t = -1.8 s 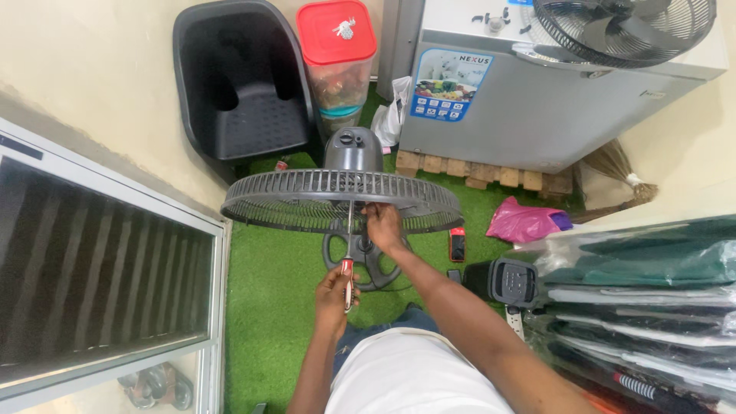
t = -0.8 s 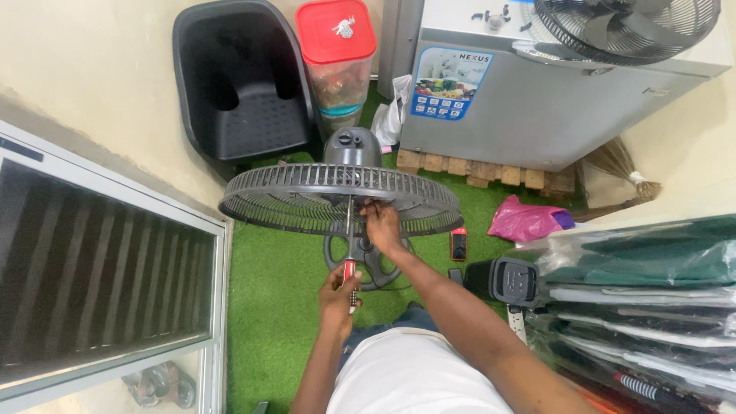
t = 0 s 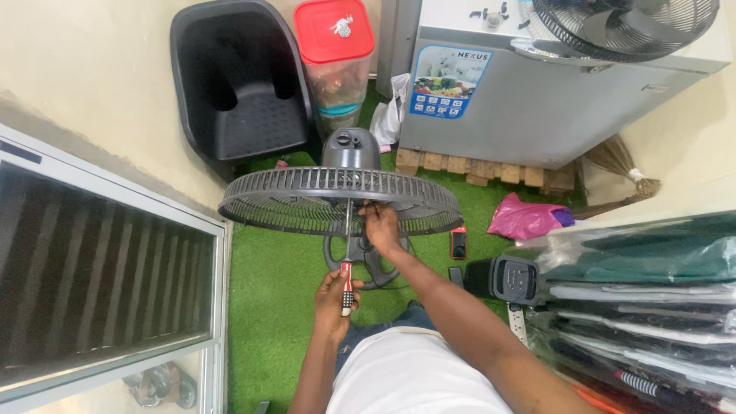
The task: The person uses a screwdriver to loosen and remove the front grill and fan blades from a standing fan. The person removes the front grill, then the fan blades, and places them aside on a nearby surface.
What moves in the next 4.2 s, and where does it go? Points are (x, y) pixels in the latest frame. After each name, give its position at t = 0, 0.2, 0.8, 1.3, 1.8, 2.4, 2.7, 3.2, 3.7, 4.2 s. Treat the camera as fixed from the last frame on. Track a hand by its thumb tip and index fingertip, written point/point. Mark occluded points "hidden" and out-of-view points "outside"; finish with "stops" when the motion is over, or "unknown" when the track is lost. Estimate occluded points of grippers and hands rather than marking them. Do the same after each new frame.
screwdriver with red and white handle: (347, 263) (348, 264) (354, 279) (355, 279) (337, 305) (212, 271) (217, 238) (219, 225) (212, 229) (231, 253)
dark gray rear fan grill: (342, 201) (342, 201) (343, 204) (350, 204) (353, 210) (359, 215) (358, 217) (361, 218) (354, 219) (357, 258)
left hand: (343, 272)/(347, 271) (342, 272)/(347, 272) (350, 287)/(354, 286) (352, 289)/(354, 287) (336, 326)/(334, 317) (238, 291)/(223, 281) (249, 257)/(212, 241) (245, 244)/(233, 237) (234, 248)/(227, 244) (237, 279)/(217, 263)
right hand: (369, 205)/(364, 208) (369, 206)/(364, 210) (371, 209)/(367, 208) (376, 209)/(371, 212) (376, 213)/(373, 224) (380, 223)/(378, 236) (379, 221)/(379, 236) (382, 222)/(381, 236) (375, 222)/(375, 238) (380, 253)/(380, 258)

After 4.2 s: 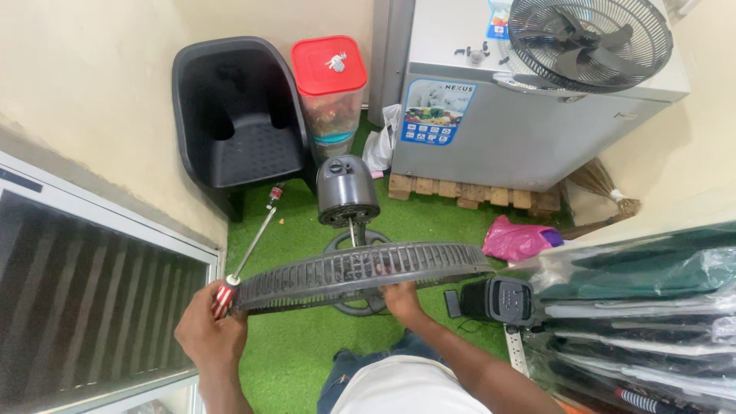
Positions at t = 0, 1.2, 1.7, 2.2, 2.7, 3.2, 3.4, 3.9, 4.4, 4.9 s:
screwdriver with red and white handle: (238, 273) (85, 341) (224, 309) (103, 373) (143, 348) (116, 374) (91, 371) outside (82, 392) (210, 283)
dark gray rear fan grill: (359, 276) (294, 296) (254, 263) (226, 238) (305, 262) (291, 250) (285, 260) (161, 308) (272, 261) (373, 227)
left hand: (244, 298)/(224, 283) (167, 334)/(144, 334) (250, 308)/(246, 308) (77, 402)/(124, 359) (174, 357)/(183, 344) (175, 382)/(173, 360) (144, 373)/(144, 350) outside (107, 399)/(124, 381) (254, 303)/(243, 298)
right hand: (380, 271)/(380, 276) (416, 322)/(436, 309) (434, 259)/(431, 250) (417, 176)/(436, 157) (421, 203)/(426, 183) (434, 212)/(443, 190) (426, 212)/(431, 189) (353, 250)/(349, 233) (407, 274)/(405, 272) (453, 289)/(450, 292)

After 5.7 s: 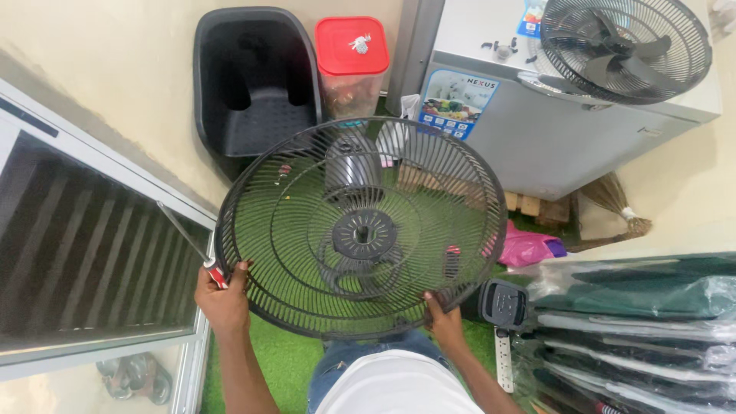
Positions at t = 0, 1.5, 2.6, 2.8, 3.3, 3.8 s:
screwdriver with red and white handle: (201, 255) (244, 260) (217, 254) (223, 242) (274, 216) (279, 221)
left hand: (243, 263)/(232, 263) (273, 269)/(271, 269) (250, 262)/(241, 263) (252, 249)/(243, 247) (277, 227)/(264, 219) (280, 223)/(270, 219)
right hand: (427, 296)/(423, 301) (437, 240)/(437, 242) (406, 261)/(407, 274) (414, 257)/(415, 272) (408, 257)/(412, 273) (400, 255)/(390, 263)

